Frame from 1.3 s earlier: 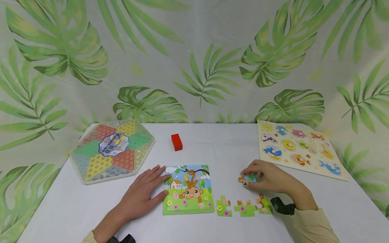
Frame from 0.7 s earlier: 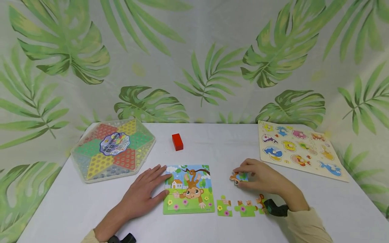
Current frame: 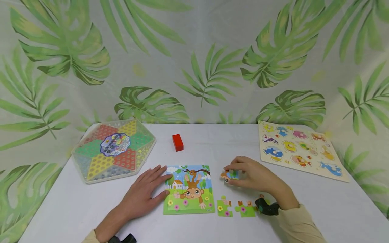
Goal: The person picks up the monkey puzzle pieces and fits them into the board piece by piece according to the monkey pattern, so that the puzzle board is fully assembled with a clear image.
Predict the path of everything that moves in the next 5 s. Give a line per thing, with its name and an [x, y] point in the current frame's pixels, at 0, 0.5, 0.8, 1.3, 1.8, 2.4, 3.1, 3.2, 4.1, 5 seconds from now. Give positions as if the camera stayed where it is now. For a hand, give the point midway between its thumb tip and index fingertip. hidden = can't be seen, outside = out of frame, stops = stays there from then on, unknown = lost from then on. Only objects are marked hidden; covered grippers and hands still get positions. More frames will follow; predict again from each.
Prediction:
puzzle piece with monkey eye and trees: [230, 175] [221, 175] [217, 175] [214, 177] [209, 180] [204, 184] stops
right hand: [228, 176] [220, 175] [216, 175] [213, 177] [207, 179] [202, 184] [200, 187] [199, 187] [203, 187] [206, 184]

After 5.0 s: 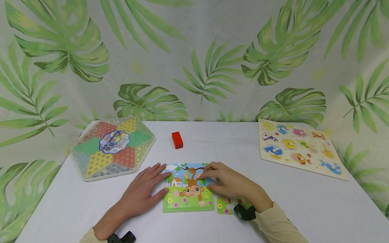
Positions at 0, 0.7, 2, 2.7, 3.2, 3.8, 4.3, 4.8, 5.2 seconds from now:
green corner puzzle piece with yellow and pink flowers: [224, 206] [224, 206] [224, 206] [224, 206] [223, 204] [225, 200] [213, 195] [203, 194] [195, 195]
right hand: [205, 183] [206, 181] [216, 188] [223, 201] [224, 202] [226, 200] [215, 196] [204, 194] [197, 195]

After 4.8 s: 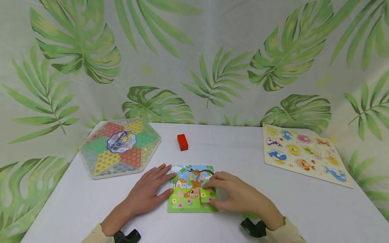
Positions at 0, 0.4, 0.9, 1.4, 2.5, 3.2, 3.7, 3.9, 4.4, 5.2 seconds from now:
green corner puzzle piece with yellow and pink flowers: [207, 195] [199, 196] [191, 198] [183, 201] [178, 200] stops
right hand: [209, 195] [202, 196] [194, 198] [187, 201] [182, 200] [190, 206] [196, 208] [202, 207] [210, 205] [221, 202]

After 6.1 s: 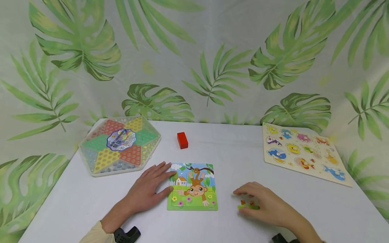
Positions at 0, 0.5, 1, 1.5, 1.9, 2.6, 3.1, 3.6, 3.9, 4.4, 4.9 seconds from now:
green edge puzzle piece with pink flower: [248, 206] [248, 206] [248, 207] [249, 207] [248, 205] [245, 202] [243, 199] [236, 196] [230, 194] [221, 196] [212, 195]
right hand: [238, 201] [243, 203] [247, 205] [248, 205] [247, 205] [243, 202] [241, 199] [236, 195] [230, 193] [221, 195] [212, 195]

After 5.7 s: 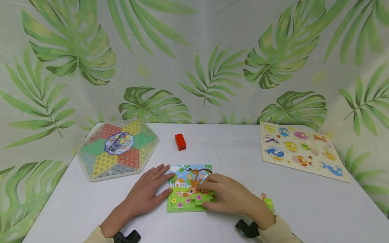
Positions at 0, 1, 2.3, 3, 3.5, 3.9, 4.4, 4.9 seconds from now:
green edge puzzle piece with pink flower: [202, 198] [192, 201] stops
right hand: [203, 196] [193, 199] [196, 197] [211, 190] [222, 189] [229, 191] [237, 193] [244, 192]

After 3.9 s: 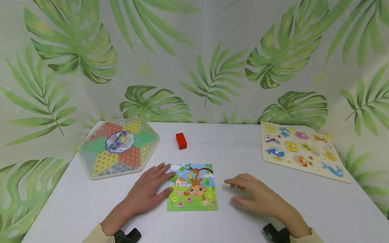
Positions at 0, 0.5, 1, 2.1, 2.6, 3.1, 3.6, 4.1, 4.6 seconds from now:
green corner puzzle piece with monkey ear and arm: [267, 202] [267, 202] [267, 202] [266, 203] [263, 200] [261, 199] [256, 197] [247, 194] [231, 191]
right hand: [230, 191] [238, 193] [244, 192] [262, 199] [259, 198] [257, 197] [252, 196] [244, 194] [230, 191]

